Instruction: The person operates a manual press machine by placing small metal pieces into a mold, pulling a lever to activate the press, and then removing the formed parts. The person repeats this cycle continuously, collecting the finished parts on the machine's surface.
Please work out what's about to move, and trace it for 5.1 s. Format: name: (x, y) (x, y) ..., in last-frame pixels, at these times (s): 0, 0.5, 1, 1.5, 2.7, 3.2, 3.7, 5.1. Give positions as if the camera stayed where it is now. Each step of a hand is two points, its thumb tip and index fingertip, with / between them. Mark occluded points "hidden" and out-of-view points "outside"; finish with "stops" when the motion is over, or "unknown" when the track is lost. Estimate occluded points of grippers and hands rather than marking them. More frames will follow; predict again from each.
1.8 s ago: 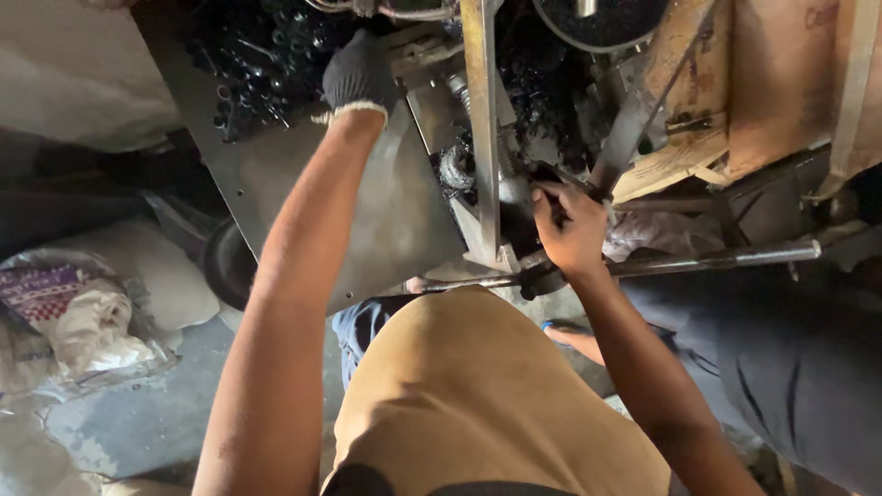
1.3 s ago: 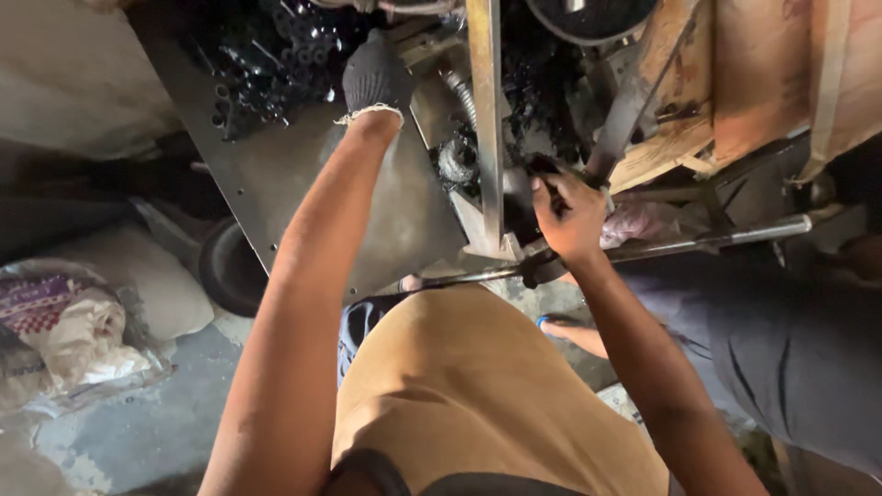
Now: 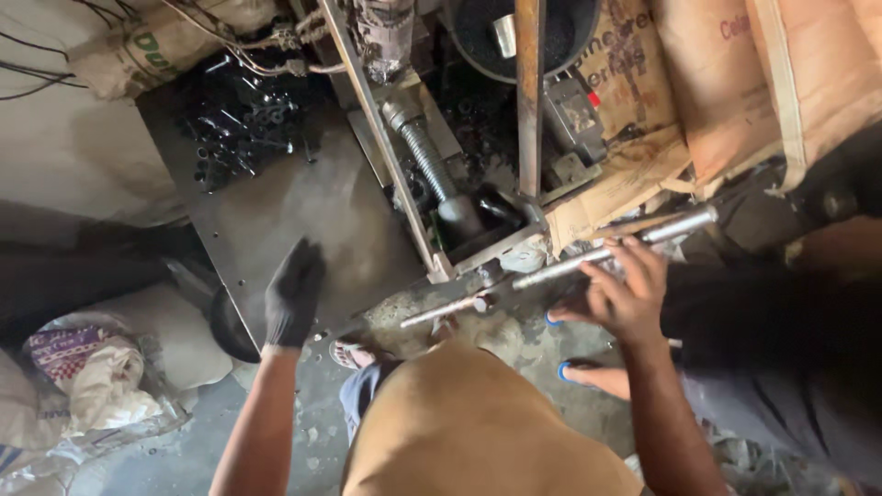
long steel screw handle bar: (551, 271) (545, 270) (553, 264) (556, 280) (500, 284) (488, 284) (494, 294) (498, 299)
small control lever with black knob: hidden hidden hidden hidden (627, 126) (578, 110) (571, 101) (586, 99)
left hand: (317, 269)/(305, 244) (312, 319)/(306, 297) (414, 343)/(419, 316) (435, 339)/(427, 330) (438, 317)/(434, 319) (430, 333)/(426, 332) (454, 333)/(438, 341) (458, 337)/(443, 343)
right hand: (571, 288)/(589, 266) (447, 337)/(433, 328) (735, 201)/(726, 207) (694, 200)/(702, 182) (653, 183)/(654, 180) (587, 121)/(589, 95) (574, 106)/(570, 97) (583, 97)/(579, 87)

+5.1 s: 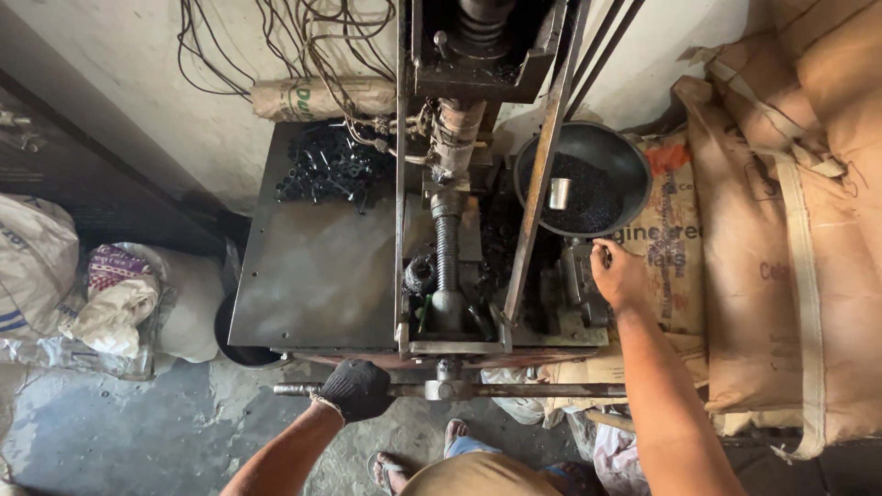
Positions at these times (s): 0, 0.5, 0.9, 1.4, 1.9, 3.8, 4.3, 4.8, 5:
long steel screw handle bar: (449, 390) (449, 390) (448, 389) (453, 389) (461, 390) (464, 387) (465, 380) (455, 371) (465, 374)
small control lever with black knob: (605, 256) (605, 257) (604, 260) (613, 262) (614, 257) hidden hidden hidden (621, 296)
left hand: (391, 396)/(376, 395) (392, 394)/(377, 394) (392, 394)/(376, 393) (395, 396)/(386, 386) (393, 388)/(382, 387) (335, 377)/(325, 376) stops
right hand: (595, 247)/(596, 240) (596, 248)/(597, 243) (597, 249)/(597, 243) (607, 247)/(603, 240) (623, 239)/(619, 228) (480, 176)/(481, 168) unknown

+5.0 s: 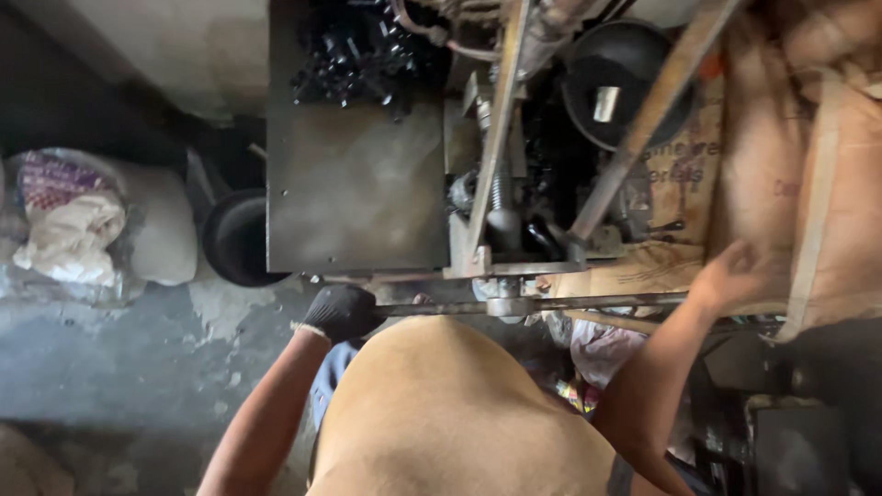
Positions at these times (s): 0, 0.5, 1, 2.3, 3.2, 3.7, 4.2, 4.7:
long steel screw handle bar: (517, 306) (536, 318) (461, 350) (574, 313) stops
thick metal mold block: hidden hidden hidden (480, 89) (439, 111) (343, 198) (359, 182) (385, 196)
metal mold plate with round pins: hidden hidden hidden hidden (441, 133) (364, 213) (375, 209) (396, 211)
left hand: (383, 317)/(366, 315) (392, 322)/(387, 323) (408, 298)/(412, 289) (459, 163)/(449, 136) (437, 141)/(413, 105) (361, 236)/(331, 179) (383, 186)/(370, 154) (390, 232)/(400, 161)
right hand: (752, 226)/(786, 233) (780, 288)/(750, 296) (468, 339)/(447, 317) (580, 112)/(580, 107) (523, 190)/(523, 181) (509, 211)/(515, 209) (510, 208)/(515, 206) (511, 203)/(516, 202)

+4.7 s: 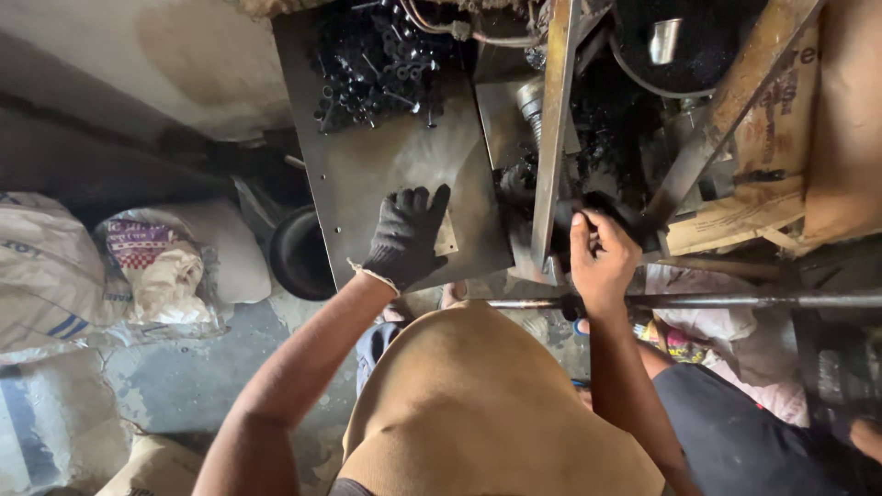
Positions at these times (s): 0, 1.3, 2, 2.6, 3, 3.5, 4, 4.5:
thick metal mold block: (436, 231) (371, 262) (375, 261) (372, 258) (395, 248) (481, 110) (507, 69) (507, 74)
metal mold plate with round pins: (445, 231) (415, 238) (417, 239) (400, 260) (411, 250) (496, 115) (511, 84) (511, 87)
left hand: (446, 261)/(443, 186) (402, 296)/(338, 233) (401, 292)/(348, 234) (385, 292)/(355, 225) (420, 260)/(386, 238) (495, 131)/(460, 108) (493, 92)/(470, 55) (485, 89)/(473, 73)
right hand: (577, 217)/(582, 214) (421, 115)/(431, 119) (445, 261)/(421, 212) (406, 290)/(382, 232) (493, 286)/(498, 273) (595, 221)/(607, 204) (597, 217)/(604, 209) (585, 222)/(593, 217)

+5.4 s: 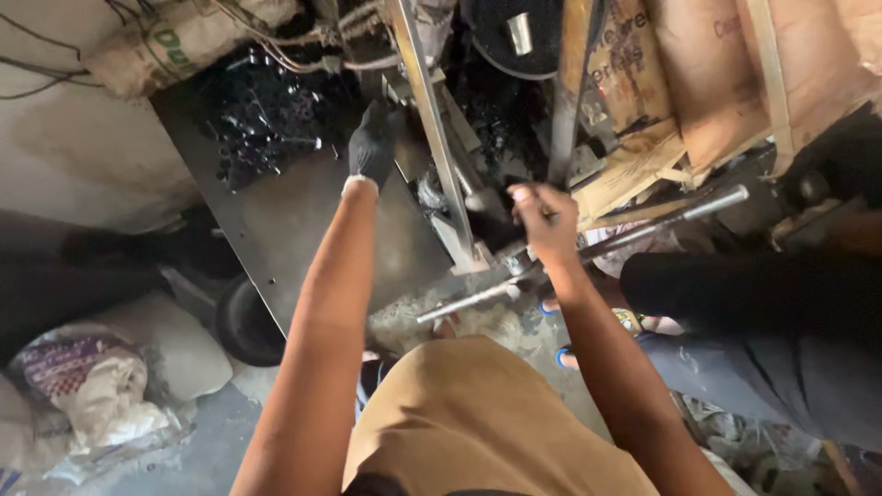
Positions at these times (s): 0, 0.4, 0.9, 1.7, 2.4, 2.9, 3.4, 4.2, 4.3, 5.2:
long steel screw handle bar: (576, 258) (579, 264) (561, 257) (572, 269) (523, 274) (524, 276) (505, 277) (508, 283) stops
small control lever with black knob: (637, 126) (637, 126) (637, 126) (637, 126) (637, 126) (637, 126) (654, 119) (590, 92) stops
left hand: (401, 118)/(389, 107) (351, 291)/(345, 272) (355, 331)/(352, 315) (459, 336)/(450, 318) (421, 360)/(404, 368) (472, 328)/(453, 326) (469, 314)/(464, 316) (489, 318)/(471, 322) (491, 318)/(473, 322) (494, 312)/(477, 321)
right hand: (522, 189)/(518, 188) (621, 263)/(625, 248) (490, 325)/(471, 321) (731, 179)/(729, 168) (655, 167)/(647, 169) (674, 166)/(661, 166) (658, 125)/(657, 113) (592, 90)/(587, 83) stops

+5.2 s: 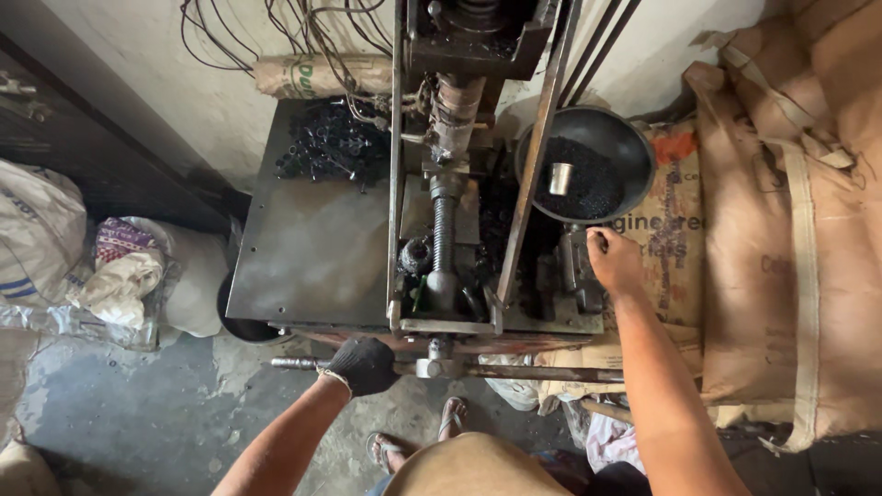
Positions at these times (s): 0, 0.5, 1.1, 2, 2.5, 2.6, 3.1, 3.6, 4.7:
long steel screw handle bar: (444, 368) (445, 368) (443, 366) (450, 366) (447, 359) (448, 353) (450, 352) (456, 350) (454, 362)
small control lever with black knob: (601, 242) (604, 243) (606, 243) (611, 242) (623, 238) (619, 238) (630, 288) (635, 296) hidden
left hand: (399, 369)/(382, 369) (397, 368)/(381, 368) (397, 367)/(382, 366) (399, 369)/(389, 366) (394, 365)/(391, 358) (393, 357)/(390, 354) (396, 356)/(392, 354) (334, 350)/(326, 347) (328, 354)/(322, 349)
right hand: (591, 233)/(591, 228) (596, 231)/(594, 225) (596, 230)/(594, 224) (607, 225)/(602, 217) (616, 220)/(610, 216) (605, 229)/(605, 228) (610, 288)/(619, 269) (615, 282)/(626, 268) (510, 137)/(520, 133)

